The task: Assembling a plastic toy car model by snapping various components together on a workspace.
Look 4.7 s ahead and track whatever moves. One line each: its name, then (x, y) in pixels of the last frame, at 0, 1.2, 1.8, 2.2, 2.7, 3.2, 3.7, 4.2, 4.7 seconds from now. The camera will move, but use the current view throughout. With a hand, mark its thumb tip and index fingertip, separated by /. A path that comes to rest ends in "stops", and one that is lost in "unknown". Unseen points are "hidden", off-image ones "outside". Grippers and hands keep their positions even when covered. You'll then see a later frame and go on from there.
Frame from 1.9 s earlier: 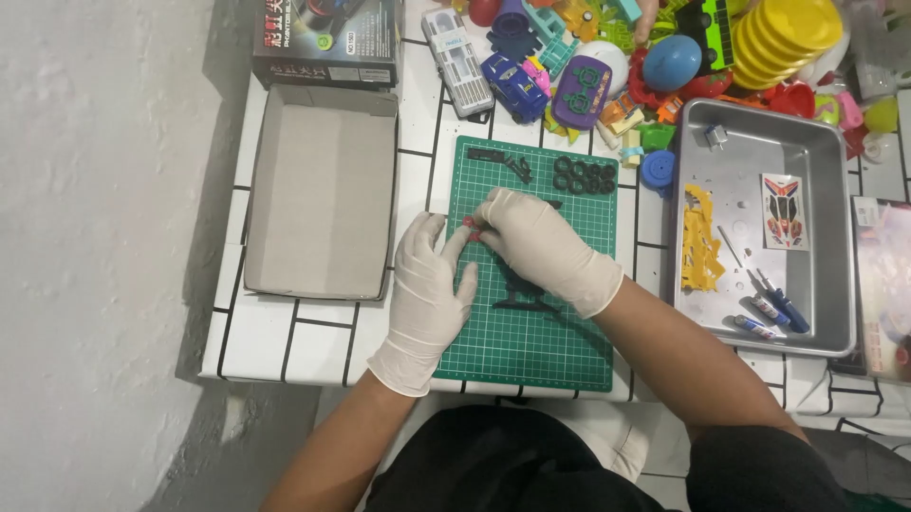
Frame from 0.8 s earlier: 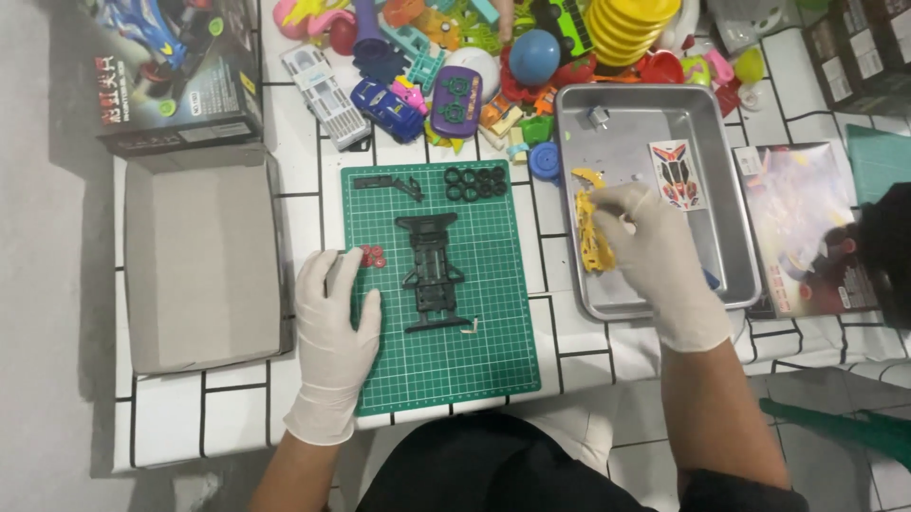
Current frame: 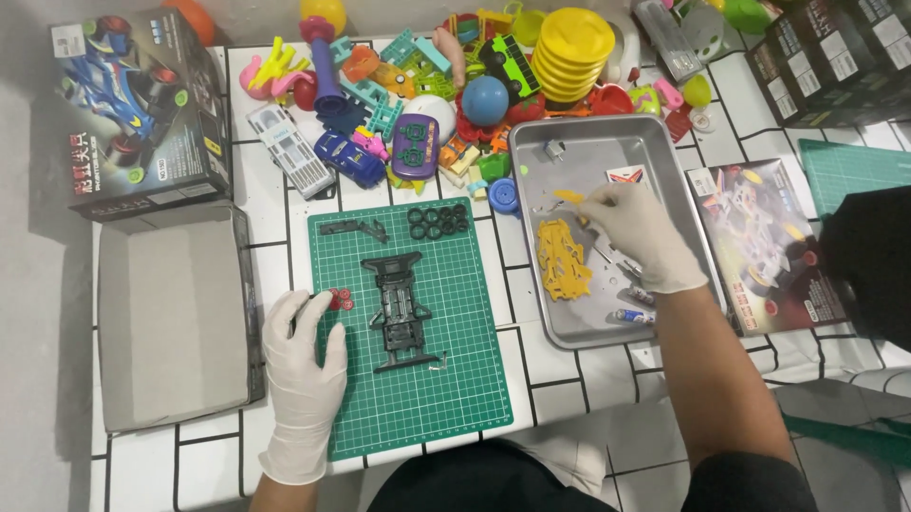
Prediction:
small yellow spoiler piece: (571, 198) hidden (605, 229) stops
left hand: (333, 325)/(327, 296) (327, 326)/(327, 302) (330, 328)/(330, 304) (328, 327)/(330, 304) (326, 327)/(328, 304) (324, 327)/(327, 304) (324, 327)/(327, 304) (324, 327)/(322, 302) (345, 377)/(305, 334)
right hand: (580, 209)/(578, 228) (560, 188)/(556, 200) (627, 243)/(621, 253) (625, 271)/(612, 274) (620, 267)/(616, 283) (596, 256)/(591, 270) (592, 254)/(602, 279) (609, 263)/(601, 252) (389, 339)/(376, 334)

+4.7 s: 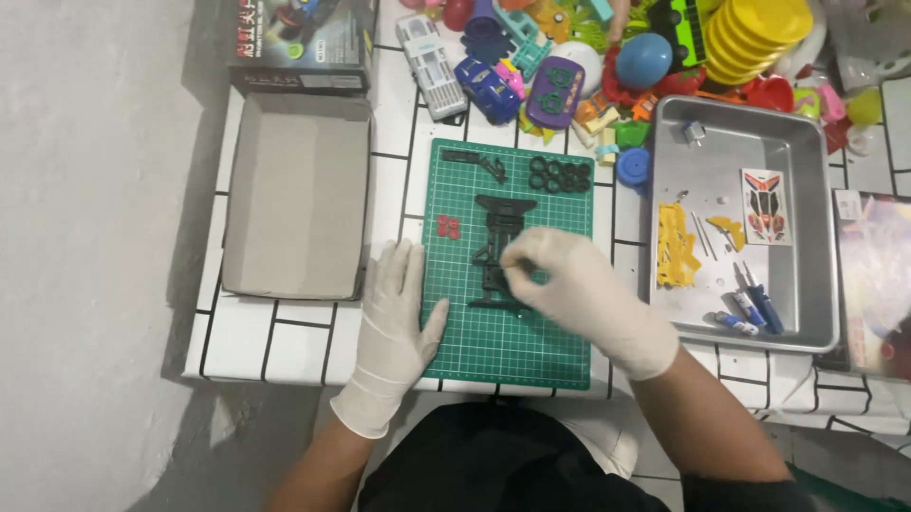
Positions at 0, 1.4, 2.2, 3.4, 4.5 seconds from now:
right hand: (508, 274)/(498, 265) (480, 259)/(476, 244) (728, 256)/(717, 258) (712, 247)/(718, 267) (747, 248)/(736, 253)

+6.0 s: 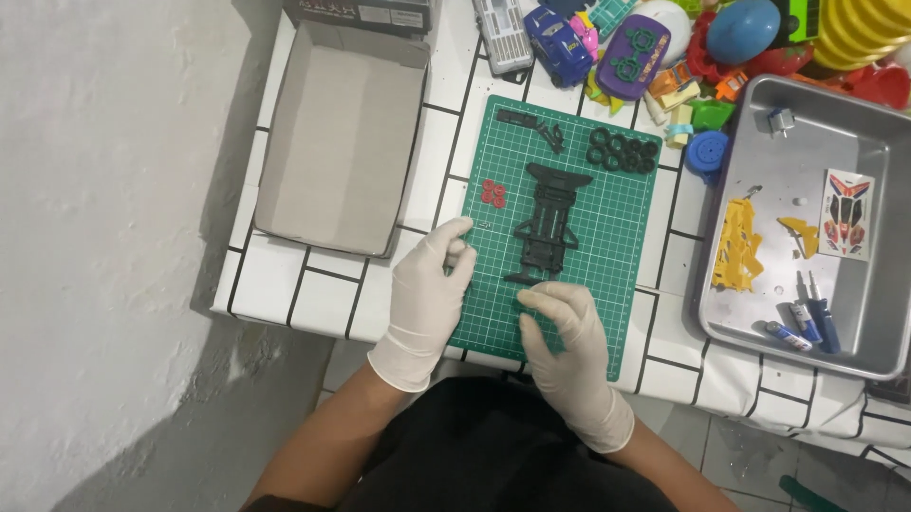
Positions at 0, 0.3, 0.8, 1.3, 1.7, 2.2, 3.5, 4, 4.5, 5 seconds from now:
small lime green gear: hidden hidden hidden hidden hidden (747, 131) hidden hidden (656, 244) (554, 304)
left hand: (467, 252)/(471, 222) (465, 244)/(471, 214) (468, 248)/(465, 206) (467, 250)/(465, 206) (482, 260)/(467, 207) (507, 269)/(496, 206) (496, 260)/(496, 210) stops
right hand: (525, 311)/(524, 295) (586, 304)/(581, 296) (622, 291)/(618, 290) (622, 289)/(620, 290) (628, 319)/(626, 335) (838, 218)/(838, 202) (627, 264)/(623, 255) (745, 142)/(733, 128) (660, 257)/(651, 243) (552, 312)/(545, 303)

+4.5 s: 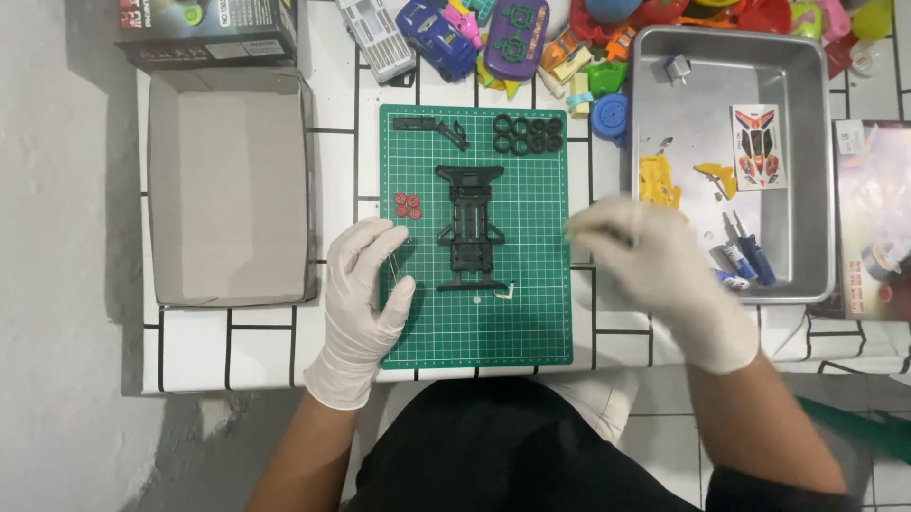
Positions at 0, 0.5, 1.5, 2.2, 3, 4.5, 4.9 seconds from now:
small lime green gear: (567, 229) (489, 307) stops
small metal contact clip: (666, 142) (666, 142) (666, 142) (649, 139) (509, 293) stops
right hand: (576, 240)/(565, 228) (490, 314)/(483, 306) (693, 132)/(687, 134) (659, 140)/(651, 141) (535, 305)/(522, 289) (595, 273)/(614, 290) (521, 302)/(530, 304)

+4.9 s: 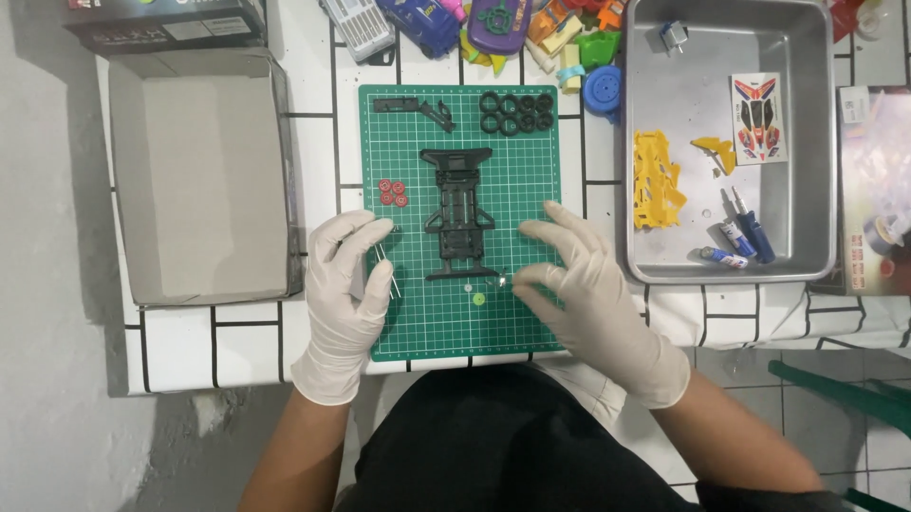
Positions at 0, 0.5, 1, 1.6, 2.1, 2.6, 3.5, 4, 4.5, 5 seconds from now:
yellow car body shell: (656, 179) (656, 179) (740, 163) (533, 196) (518, 201) (506, 202) stops
small yellow spoiler piece: (716, 151) (716, 151) (716, 151) (716, 151) (716, 151) (716, 151) (720, 144) (577, 190) (542, 197) (533, 195)
left hand: (385, 259)/(386, 227) (385, 257)/(386, 221) (389, 255)/(390, 222) (399, 256)/(400, 223) (427, 273)/(425, 231) (446, 276)/(445, 238) (430, 269)/(426, 228) (420, 264)/(416, 223) stops
right hand: (513, 287)/(523, 289) (669, 239)/(673, 197) (747, 191)/(762, 180) (542, 238)/(563, 200) (537, 263)/(546, 210) (521, 254)/(519, 210) (739, 156)/(753, 133) (587, 212)/(591, 191) (558, 216)/(552, 183) (546, 218)/(537, 195)

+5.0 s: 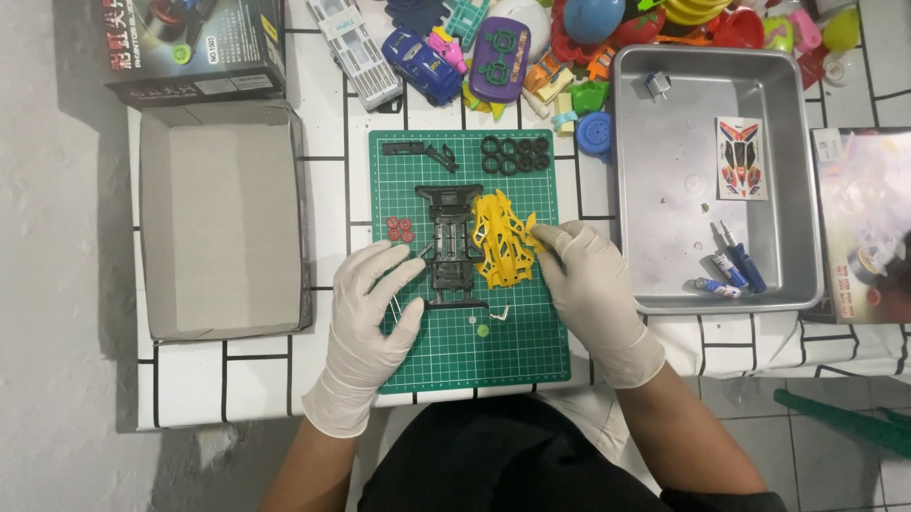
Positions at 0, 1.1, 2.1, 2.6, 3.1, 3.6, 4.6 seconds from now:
yellow car body shell: (503, 239) (497, 241) (511, 243) (516, 240) (524, 236) (537, 233) (526, 227)
small yellow spoiler piece: (531, 232) hidden (534, 232) (548, 238) (573, 274) (547, 271) (528, 306)
left hand: (420, 295)/(420, 262) (441, 303)/(449, 269) (508, 309)/(505, 251) (519, 297)/(518, 236) (522, 284)/(528, 226) (535, 286)/(549, 228) (515, 282)/(522, 264)
right hand: (544, 253)/(534, 232) (503, 291)/(494, 242) (542, 269)/(536, 238) (561, 257)/(549, 238) (588, 280)/(573, 262) (561, 270)/(560, 266) (539, 310)/(552, 295)

